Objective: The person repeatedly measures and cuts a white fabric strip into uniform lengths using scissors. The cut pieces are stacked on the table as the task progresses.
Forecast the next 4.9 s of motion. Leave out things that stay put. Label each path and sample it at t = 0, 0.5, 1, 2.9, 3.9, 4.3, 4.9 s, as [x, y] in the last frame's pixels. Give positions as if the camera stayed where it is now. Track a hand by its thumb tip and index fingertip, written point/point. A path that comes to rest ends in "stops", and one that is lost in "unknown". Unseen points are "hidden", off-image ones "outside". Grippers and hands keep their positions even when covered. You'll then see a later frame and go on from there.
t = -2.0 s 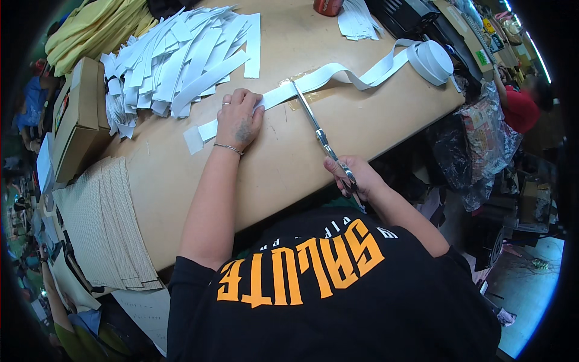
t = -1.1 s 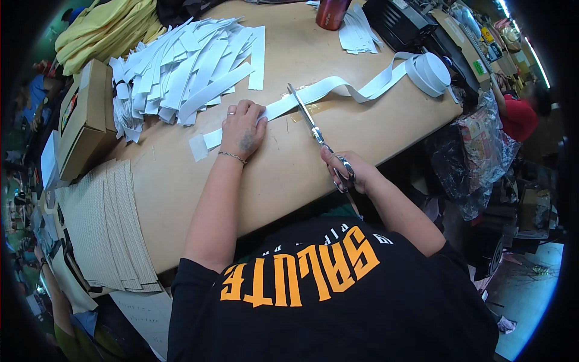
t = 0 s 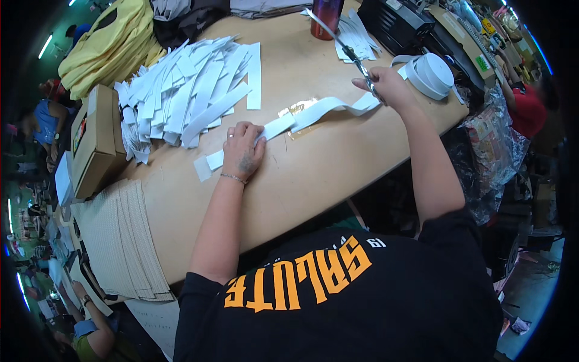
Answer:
roll of white fabric strip: [432, 76] [432, 76] [430, 73] [420, 76] [444, 93] [438, 97] [438, 99]
cut white fabric piece: [262, 135] [262, 135] [251, 142] hidden hidden hidden hidden
left hand: [261, 141]/[259, 131] [260, 146]/[257, 135] [261, 146]/[257, 135] [196, 247]/[197, 247] [240, 213]/[241, 211] [242, 195]/[239, 186] [253, 193]/[244, 179]
right hand: [352, 86]/[367, 89] [300, 112]/[300, 95] [290, 135]/[282, 124] [381, 102]/[373, 97] [284, 194]/[266, 163] [258, 190]/[261, 184] [268, 191]/[267, 182]

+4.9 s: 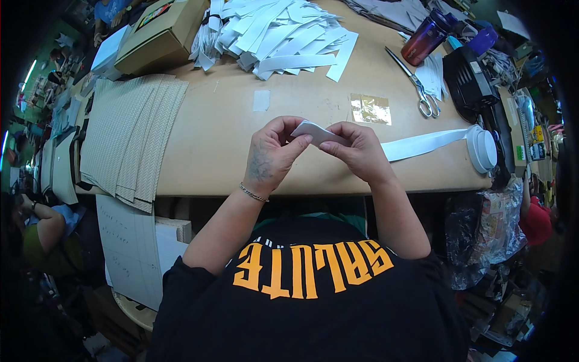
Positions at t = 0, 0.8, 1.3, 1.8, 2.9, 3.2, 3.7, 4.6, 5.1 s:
roll of white fabric strip: [481, 149] [482, 149] [477, 145] [470, 138] [480, 143] stops
left hand: [308, 139]/[306, 124] [305, 133]/[303, 122] [272, 120]/[271, 108] [276, 122]/[279, 109] [267, 125]/[272, 107] stops
right hand: [321, 145]/[322, 139] [311, 131]/[311, 125] [288, 102]/[291, 99] [288, 100]/[292, 99] [384, 117]/[381, 103] [361, 115]/[357, 99] [349, 116]/[346, 110] [326, 120]/[322, 110] [319, 121]/[318, 112]

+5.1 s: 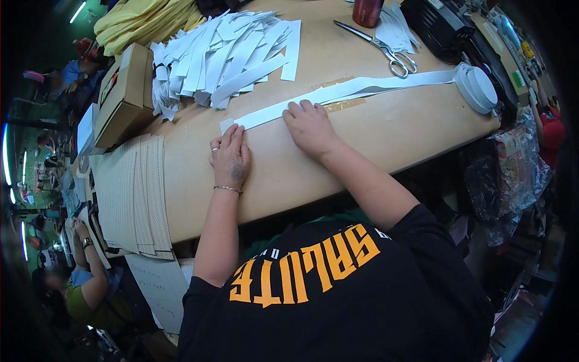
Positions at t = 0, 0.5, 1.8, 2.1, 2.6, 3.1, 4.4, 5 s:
large silver scissors: [379, 44] [379, 44] [379, 43] [381, 44] [358, 165] [349, 151] [344, 136] [382, 42]
left hand: [243, 145]/[242, 128] [245, 130]/[245, 118] [289, 118]/[290, 104] [291, 116]/[292, 103] [294, 114]/[294, 101] [295, 115]/[296, 100] [294, 115]/[293, 101] [291, 118]/[290, 104]
right hand: [293, 126]/[289, 117] [297, 124]/[294, 114] [394, 66]/[394, 60] [397, 63]/[401, 59] [369, 186]/[371, 201] [358, 165]/[361, 193] [342, 156]/[355, 176] [391, 70]/[400, 67]

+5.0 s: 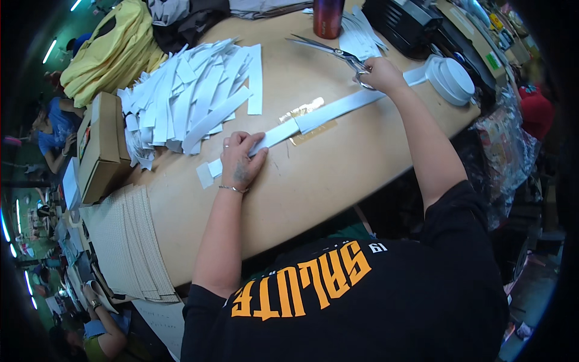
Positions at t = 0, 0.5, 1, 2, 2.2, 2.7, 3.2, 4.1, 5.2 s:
roll of white fabric strip: [450, 81] [446, 77] [447, 76] [445, 79] [449, 78] [447, 81] [439, 82] [453, 78] [415, 117]
left hand: [264, 152]/[261, 138] [262, 155]/[259, 140] [263, 155]/[259, 138] [197, 75]/[178, 67] [299, 136]/[286, 124] [283, 208]/[282, 206] [174, 235]/[176, 235] [198, 231]/[198, 232] [235, 199]/[237, 193]
right hand: [357, 82]/[366, 76] [295, 145]/[287, 127] [286, 138]/[281, 125] [317, 133]/[311, 120] [316, 138]/[313, 129] [307, 202]/[305, 191] [374, 139]/[373, 132] [406, 108]/[397, 84] [246, 201]/[253, 196]

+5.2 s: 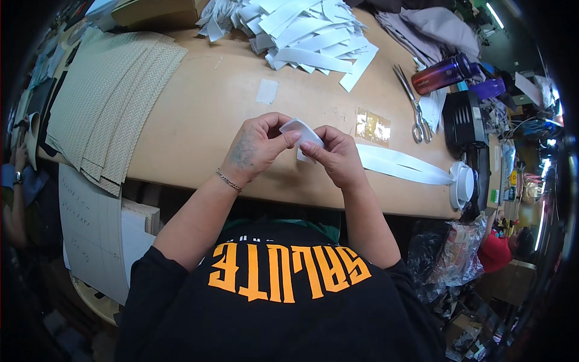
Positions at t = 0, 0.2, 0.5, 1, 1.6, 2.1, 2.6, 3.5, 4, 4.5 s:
left hand: [298, 133]/[298, 129] [304, 134]/[303, 130] [306, 129]/[303, 126] [291, 116]/[291, 116] [274, 119]/[279, 100] [278, 122]/[284, 103] [278, 116]/[284, 103] [261, 114]/[269, 98] stops
right hand: [302, 143]/[303, 143] [309, 142]/[307, 143] [311, 131]/[307, 130] [299, 125]/[301, 119] [293, 96]/[299, 95] [294, 96]/[301, 95] [291, 96]/[298, 94] [390, 136]/[390, 126] [318, 116]/[318, 115] [337, 121]/[333, 116]

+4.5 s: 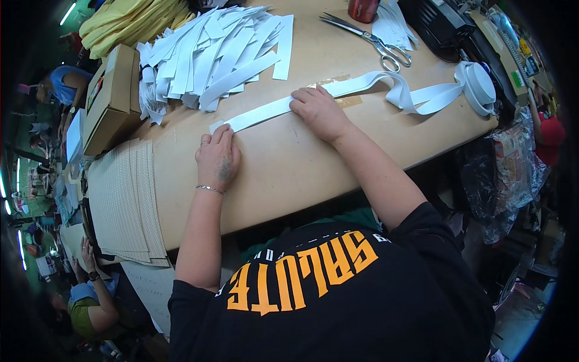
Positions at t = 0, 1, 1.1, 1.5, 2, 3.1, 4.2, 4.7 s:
large silver scissors: [370, 38] [370, 38] [370, 38] [371, 39] [373, 39] [344, 143] [350, 134] [381, 36]
left hand: [231, 147]/[231, 131] [286, 99]/[283, 83] [289, 100]/[284, 82] [291, 102]/[285, 81] unknown
right hand: [300, 110]/[295, 108] [299, 114]/[291, 108] [302, 114]/[294, 108] [392, 59]/[391, 50] [391, 60]/[400, 55] [350, 161]/[356, 188] [350, 162]/[359, 177] [394, 59]/[402, 57]

